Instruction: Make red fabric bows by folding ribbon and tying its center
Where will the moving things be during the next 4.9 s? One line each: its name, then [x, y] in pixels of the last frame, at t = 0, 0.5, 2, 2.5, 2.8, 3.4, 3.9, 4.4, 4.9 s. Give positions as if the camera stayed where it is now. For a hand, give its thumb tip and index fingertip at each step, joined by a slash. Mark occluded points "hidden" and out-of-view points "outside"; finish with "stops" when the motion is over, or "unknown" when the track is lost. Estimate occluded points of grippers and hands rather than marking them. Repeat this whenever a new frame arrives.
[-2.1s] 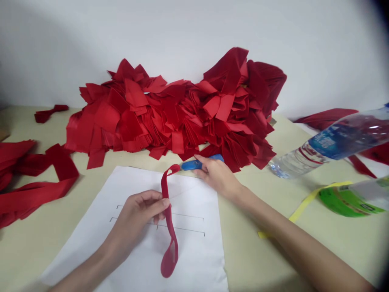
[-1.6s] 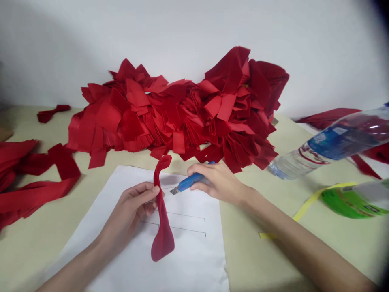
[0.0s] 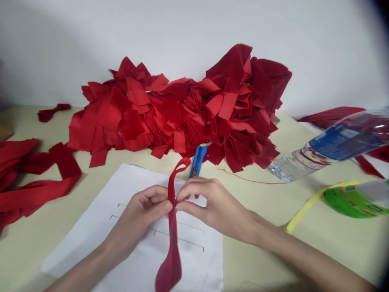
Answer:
red ribbon bow: [173, 206] [171, 203] [169, 204] [170, 206] [173, 207] [174, 198] [175, 201] [175, 207] [179, 184]
left hand: [174, 201]/[174, 203] [173, 197]/[172, 201] [167, 201]/[174, 188] [173, 214]/[170, 200] [173, 203]/[172, 202] [171, 198]/[170, 195] [174, 202]/[171, 200] [180, 209]/[175, 211] [164, 196]/[160, 198]
right hand: [178, 203]/[178, 207] [184, 196]/[183, 203] [181, 203]/[181, 205] [176, 210]/[179, 210] [178, 206]/[174, 209] [179, 200]/[178, 204] [180, 194]/[179, 197] [177, 208]/[177, 204] [199, 163]/[198, 165]

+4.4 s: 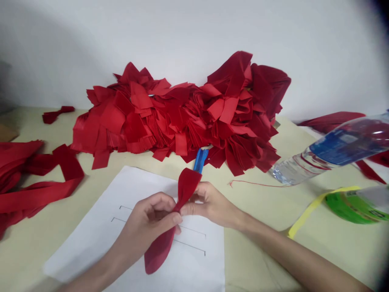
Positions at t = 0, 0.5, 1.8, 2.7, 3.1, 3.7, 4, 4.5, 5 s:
red ribbon bow: [177, 209] [181, 187] [179, 174] [176, 168] [170, 192] [166, 210] stops
left hand: [182, 212]/[177, 214] [166, 198]/[162, 200] [148, 179]/[147, 176] [126, 158]/[144, 162] [135, 182]/[135, 173] [129, 195]/[132, 187] [131, 195]/[132, 187] [131, 196]/[131, 189] [130, 196]/[129, 189]
right hand: [178, 211]/[179, 207] [200, 166]/[200, 168] [204, 166]/[206, 166] [212, 152]/[200, 157] [203, 191]/[206, 195] [199, 217]/[206, 218] [200, 222]/[205, 219] [201, 224]/[204, 217] [203, 220]/[204, 215]

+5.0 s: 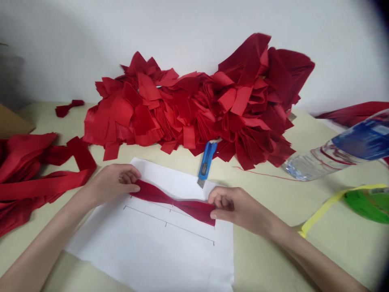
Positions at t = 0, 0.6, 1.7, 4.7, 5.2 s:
red ribbon strip: hidden hidden hidden [58, 132] [197, 199]
left hand: [140, 187]/[139, 180] [177, 203]/[176, 202] [168, 202]/[175, 208] [120, 153]/[110, 137] [166, 220]/[165, 214]
right hand: [212, 213]/[213, 208] [212, 213]/[213, 209] [211, 213]/[212, 208] [240, 201]/[238, 177] [245, 186]/[241, 185]

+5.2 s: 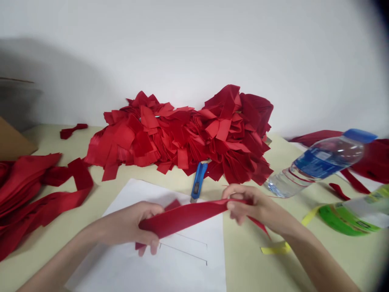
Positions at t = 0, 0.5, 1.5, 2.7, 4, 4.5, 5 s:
red ribbon strip: [188, 215] [207, 191] [201, 207] [190, 197] [193, 197] [191, 193] [191, 205]
left hand: [160, 237]/[159, 231] [132, 185]/[131, 192] [191, 233]/[195, 221] [153, 188]/[149, 196] [154, 193]/[153, 199] [150, 187]/[149, 191] [154, 193]/[149, 202]
right hand: [227, 201]/[225, 201] [279, 183]/[264, 182] [194, 237]/[184, 235] [228, 198]/[225, 197] [231, 192]/[234, 191] [232, 187]/[239, 192] [233, 197]/[238, 204]

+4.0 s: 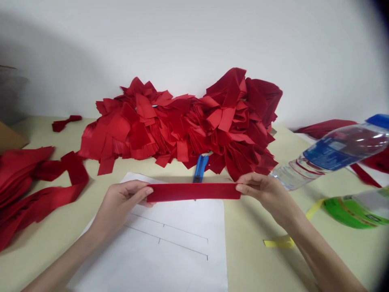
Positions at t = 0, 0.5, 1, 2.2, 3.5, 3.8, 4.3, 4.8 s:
red ribbon strip: [193, 191] [191, 188] [192, 200] [203, 227] [189, 219] [188, 217] [184, 218] [183, 218]
left hand: [152, 187]/[151, 194] [147, 182]/[147, 186] [152, 188]/[147, 197] [99, 165]/[84, 181] [174, 208]/[182, 207] [176, 207]/[184, 210] [175, 207]/[181, 213] [177, 208]/[184, 218]
right hand: [234, 186]/[238, 185] [235, 181]/[243, 186] [237, 192]/[242, 198] [296, 178]/[296, 194] [204, 219]/[205, 223] [195, 208]/[193, 208] [192, 210]/[188, 210] [191, 210]/[189, 212]

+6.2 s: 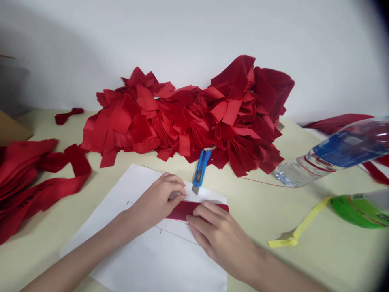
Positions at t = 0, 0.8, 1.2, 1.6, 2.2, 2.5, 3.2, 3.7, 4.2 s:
red ribbon strip: [184, 210] [183, 213] [169, 210] [171, 207] [171, 207] [170, 207] [170, 207] [170, 207] [164, 208]
left hand: [180, 196]/[187, 203] [182, 206]/[179, 206] [170, 205]/[170, 203] [173, 202]/[172, 199] [174, 202]/[172, 199] [174, 201]/[172, 199] stops
right hand: [194, 224]/[189, 227] [182, 270]/[178, 261] [192, 278]/[187, 266] [201, 278]/[192, 268] [206, 271]/[194, 258] [224, 222]/[208, 216] [223, 224]/[207, 215] [208, 224]/[200, 210] [172, 215]/[170, 221]

